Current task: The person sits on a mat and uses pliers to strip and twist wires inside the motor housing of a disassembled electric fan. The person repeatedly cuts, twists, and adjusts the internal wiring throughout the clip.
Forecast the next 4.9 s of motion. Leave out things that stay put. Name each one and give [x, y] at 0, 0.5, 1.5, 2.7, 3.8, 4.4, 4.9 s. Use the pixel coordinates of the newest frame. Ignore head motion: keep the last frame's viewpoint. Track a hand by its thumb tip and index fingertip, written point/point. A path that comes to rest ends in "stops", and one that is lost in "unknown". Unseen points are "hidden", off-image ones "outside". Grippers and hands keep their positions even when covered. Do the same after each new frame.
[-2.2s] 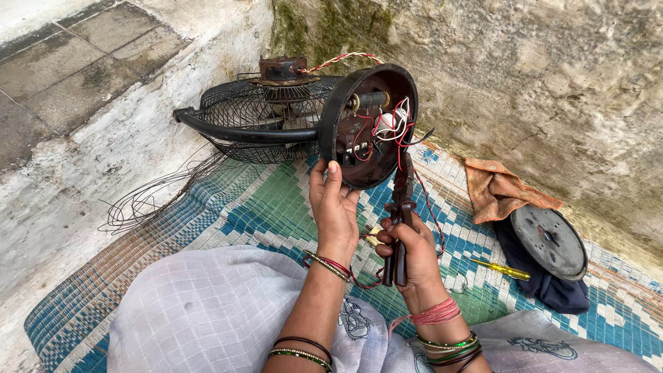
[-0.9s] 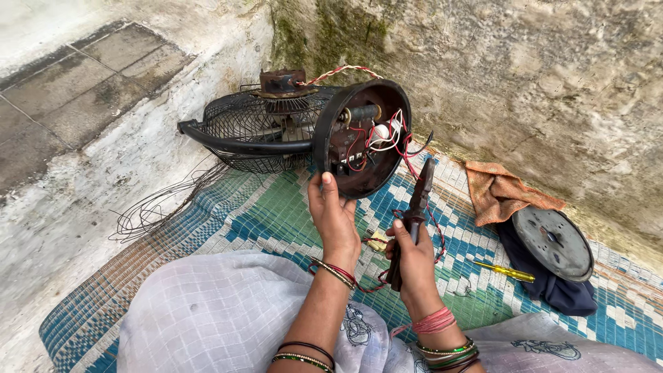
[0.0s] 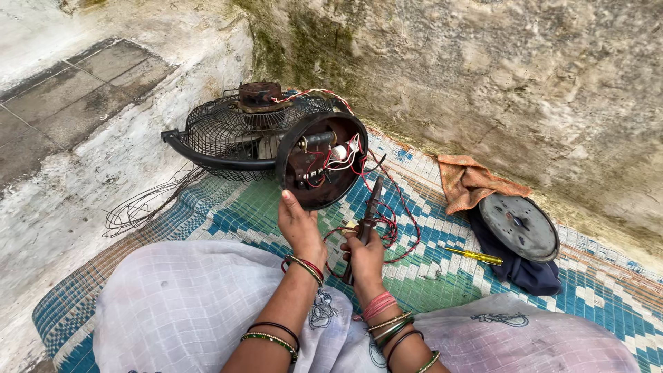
black electric fan with open base: [269, 145] [268, 152] [266, 155] stops
dark brown pliers: [367, 225] [362, 231] [365, 230] [374, 235] [363, 245] [384, 248] [375, 270]
red and black twisted wire: [390, 226] [390, 226] [390, 226] [387, 229] [380, 226] [370, 230] [367, 224]
left hand: [282, 195]/[296, 186] [283, 197]/[293, 189] [281, 213]/[298, 207] [361, 216]/[365, 223] [351, 214]/[348, 216] [352, 212]/[350, 214] [357, 218]/[355, 217]
right hand: [349, 233]/[353, 229] [354, 243]/[349, 232] [352, 237]/[351, 238] [361, 263]/[371, 255] [353, 265]/[359, 254] [383, 260]/[394, 253] [369, 225]/[373, 222]

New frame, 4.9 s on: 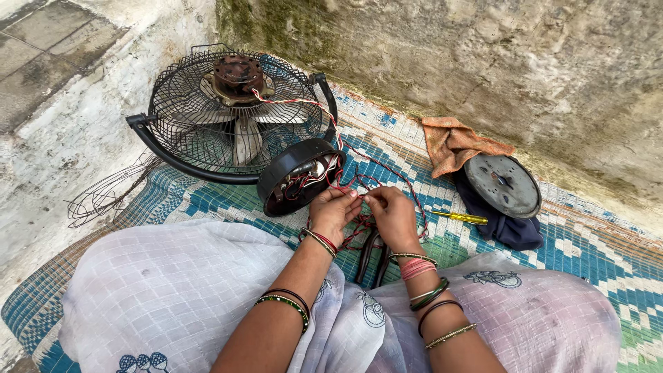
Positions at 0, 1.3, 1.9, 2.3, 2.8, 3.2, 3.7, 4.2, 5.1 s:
dark brown pliers: [376, 247] [383, 229] [385, 235] [381, 232] [369, 224] [368, 222] [371, 225] [369, 226] [367, 219]
right hand: [368, 198]/[372, 195] [367, 244]/[379, 251] [392, 267]/[389, 257] [395, 262]/[383, 248] [376, 251]/[364, 236] [379, 250]/[365, 232] [369, 263]/[367, 246] [363, 268]/[373, 259] [364, 267]/[372, 256]

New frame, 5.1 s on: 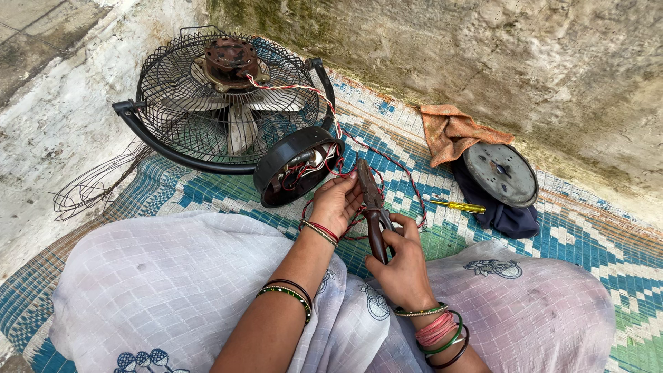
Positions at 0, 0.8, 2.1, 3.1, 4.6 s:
dark brown pliers: [374, 213] [371, 211] [374, 212] [389, 217] [393, 224]
red and black twisted wire: [378, 191] [378, 193] [379, 193] [369, 198] [364, 201]
right hand: [370, 262]/[378, 251] [365, 255]/[374, 247] [365, 249]/[370, 242] [387, 253]/[383, 235] [398, 258]/[396, 252]

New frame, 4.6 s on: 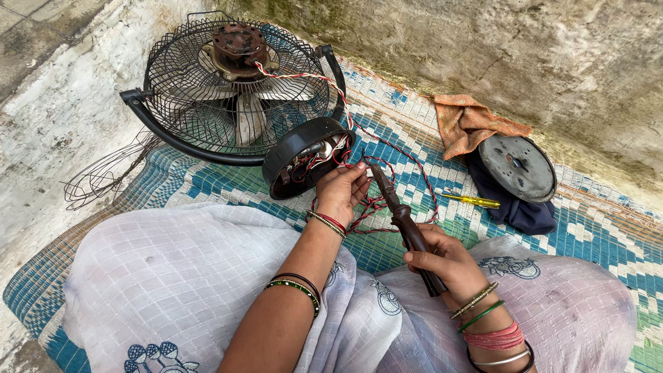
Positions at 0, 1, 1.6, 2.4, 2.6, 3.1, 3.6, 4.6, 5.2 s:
dark brown pliers: [403, 221] [400, 220] [402, 219] [400, 220] [400, 220] [400, 220] [398, 219] [399, 221] [397, 294]
left hand: [362, 165]/[358, 168] [361, 165]/[359, 168] [361, 166]/[358, 168] [361, 167]/[358, 169] [361, 167]/[358, 169] [361, 167]/[358, 169] [360, 167]/[356, 169] [358, 166]/[356, 169] [342, 162]/[348, 168]
right hand: [408, 257]/[405, 250] [405, 254]/[403, 249] [409, 250]/[399, 241] [407, 253]/[402, 250] [406, 254]/[402, 250] [405, 253]/[402, 248] [402, 255]/[401, 249] [400, 260]/[392, 244] [402, 361]/[389, 332]

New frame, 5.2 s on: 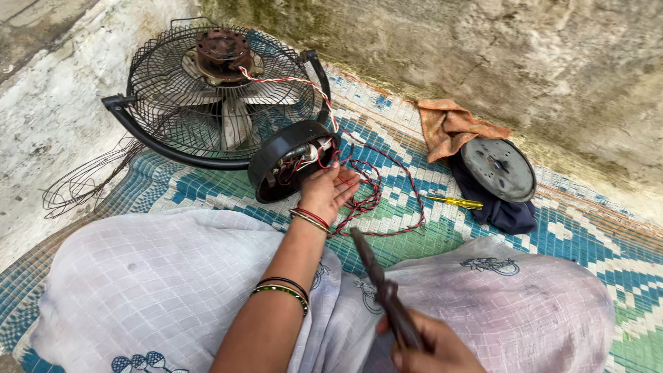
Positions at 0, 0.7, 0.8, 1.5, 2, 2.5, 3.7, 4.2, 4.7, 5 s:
dark brown pliers: [387, 293] [386, 239] [388, 240] [379, 229] [377, 231] [380, 231] [382, 248] [375, 237] stops
left hand: [334, 165]/[340, 172] [347, 172]/[347, 172] [347, 171]/[344, 172] [348, 170]/[348, 171] [347, 171]/[346, 171] [347, 175]/[345, 172] [339, 165]/[346, 169] stops
right hand: [393, 359]/[381, 332] [387, 270]/[376, 251] [390, 270]/[377, 248] [376, 255]/[366, 246] [371, 262]/[363, 254] [380, 263]/[373, 249] [384, 278]/[380, 276] [372, 265]/[361, 256] [368, 266]/[359, 255] [366, 263]/[356, 252]

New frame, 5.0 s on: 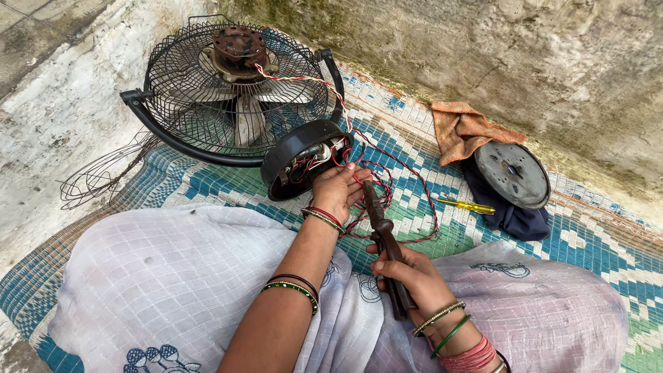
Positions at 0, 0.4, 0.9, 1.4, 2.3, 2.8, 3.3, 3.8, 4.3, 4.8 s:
dark brown pliers: [384, 236] [385, 237] [385, 240] [386, 259] [385, 265] [396, 262] [417, 234] [425, 217] [437, 218] [419, 220]
red and black twisted wire: [379, 186] [380, 187] [379, 188] [382, 186] [384, 187] [384, 184] [385, 192] [395, 200] [389, 190] [387, 190]
left hand: [352, 164]/[357, 167] [352, 165]/[357, 167] [352, 164]/[358, 170] [367, 178]/[368, 182] [362, 177]/[366, 183] [362, 169]/[371, 174] [388, 187]/[373, 188] [389, 189]/[391, 186] [390, 161]/[394, 155] [392, 166]/[391, 160]
right hand: [379, 265]/[367, 253] [380, 263]/[368, 252] [380, 271]/[375, 265] [383, 300]/[389, 293] [388, 315]/[395, 309] [396, 303]/[387, 303] [411, 267]/[400, 262] [417, 244]/[413, 246] [427, 253]/[418, 246] [412, 264]/[404, 245]

